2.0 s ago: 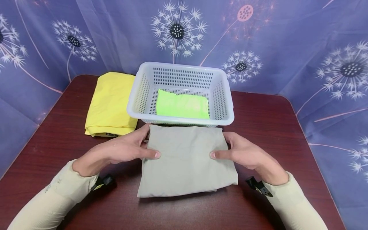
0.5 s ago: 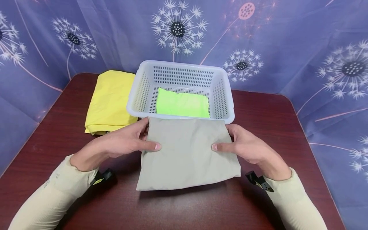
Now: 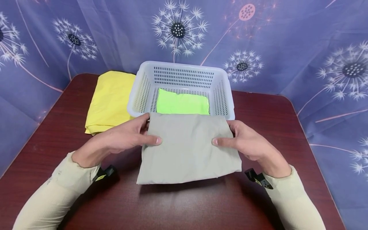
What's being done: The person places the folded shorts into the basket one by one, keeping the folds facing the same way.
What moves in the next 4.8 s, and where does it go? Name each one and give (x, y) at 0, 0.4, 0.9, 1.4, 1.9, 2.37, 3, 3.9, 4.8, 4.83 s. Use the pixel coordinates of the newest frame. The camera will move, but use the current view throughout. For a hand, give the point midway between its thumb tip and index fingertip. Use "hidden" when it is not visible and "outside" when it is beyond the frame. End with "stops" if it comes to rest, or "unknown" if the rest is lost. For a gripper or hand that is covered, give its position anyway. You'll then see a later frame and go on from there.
folded beige shorts: (188, 147) (188, 140) (187, 133) (190, 126) (190, 119) (190, 111) (190, 104) (189, 95) (188, 89) (188, 89)
left hand: (165, 130) (163, 127) (162, 119) (164, 111) (161, 103) (162, 97) (166, 92) (165, 81) (165, 76) (165, 76)
right hand: (215, 139) (214, 134) (213, 127) (215, 120) (216, 113) (216, 108) (216, 100) (216, 91) (215, 85) (215, 85)

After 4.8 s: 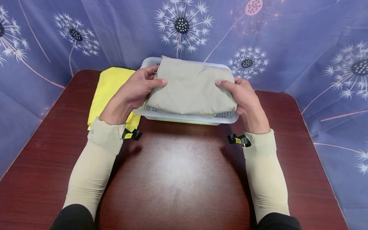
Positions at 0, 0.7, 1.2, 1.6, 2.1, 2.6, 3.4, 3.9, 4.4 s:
folded beige shorts: (191, 87) (190, 88) (188, 90) (188, 92) (186, 95) (186, 97) stops
left hand: (169, 74) (166, 75) (164, 78) (163, 82) (160, 84) (161, 86) (160, 88) (162, 90) (163, 92)
right hand: (219, 82) (216, 84) (214, 86) (212, 90) (212, 94) (213, 96) stops

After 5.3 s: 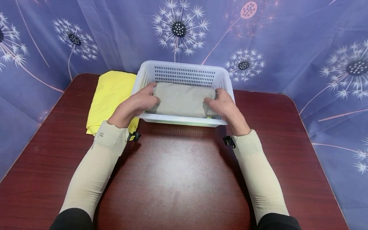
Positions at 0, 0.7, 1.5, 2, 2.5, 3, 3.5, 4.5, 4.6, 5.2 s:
left hand: (160, 91) (161, 91) (160, 88) (159, 87) (158, 84) (157, 83) (160, 86) (157, 92) (157, 92) (146, 90)
right hand: (210, 97) (211, 94) (215, 91) (217, 90) (219, 88) (220, 88) (221, 91) (224, 101) (224, 102) (223, 112)

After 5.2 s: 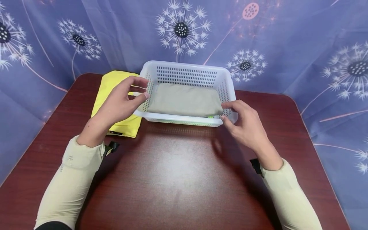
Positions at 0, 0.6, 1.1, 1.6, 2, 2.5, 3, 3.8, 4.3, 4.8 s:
folded yellow shorts: (106, 95) (106, 95) (106, 95) (106, 95) (106, 95) (119, 103) (119, 103) (120, 107) (118, 111) (118, 115)
left hand: (149, 89) (136, 85) (131, 87) (128, 90) (126, 93) (128, 98) (130, 100) (130, 104) (129, 107) (128, 110)
right hand: (225, 112) (226, 115) (224, 119) stops

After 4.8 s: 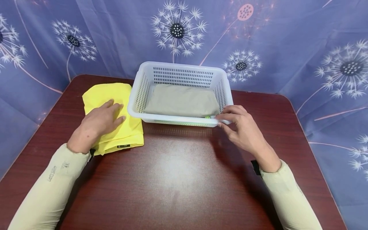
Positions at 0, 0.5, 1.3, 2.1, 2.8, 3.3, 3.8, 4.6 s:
folded yellow shorts: (113, 116) (113, 119) (113, 121) (114, 122) (114, 122) (114, 122) (115, 123) (115, 127)
left hand: (124, 111) (124, 113) (125, 114) (124, 118) (121, 121) (120, 121) (122, 123) (123, 125)

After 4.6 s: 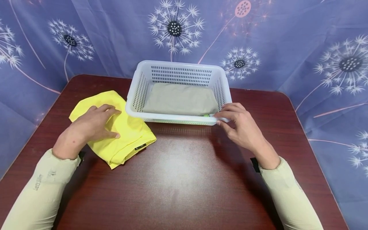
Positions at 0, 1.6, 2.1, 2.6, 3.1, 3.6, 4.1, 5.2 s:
folded yellow shorts: (112, 127) (112, 135) (112, 136) (113, 139) (114, 142) (115, 144) (116, 146) (121, 149)
left hand: (121, 125) (121, 132) (122, 134) (123, 135) (124, 137) (126, 138) (128, 139) (133, 143)

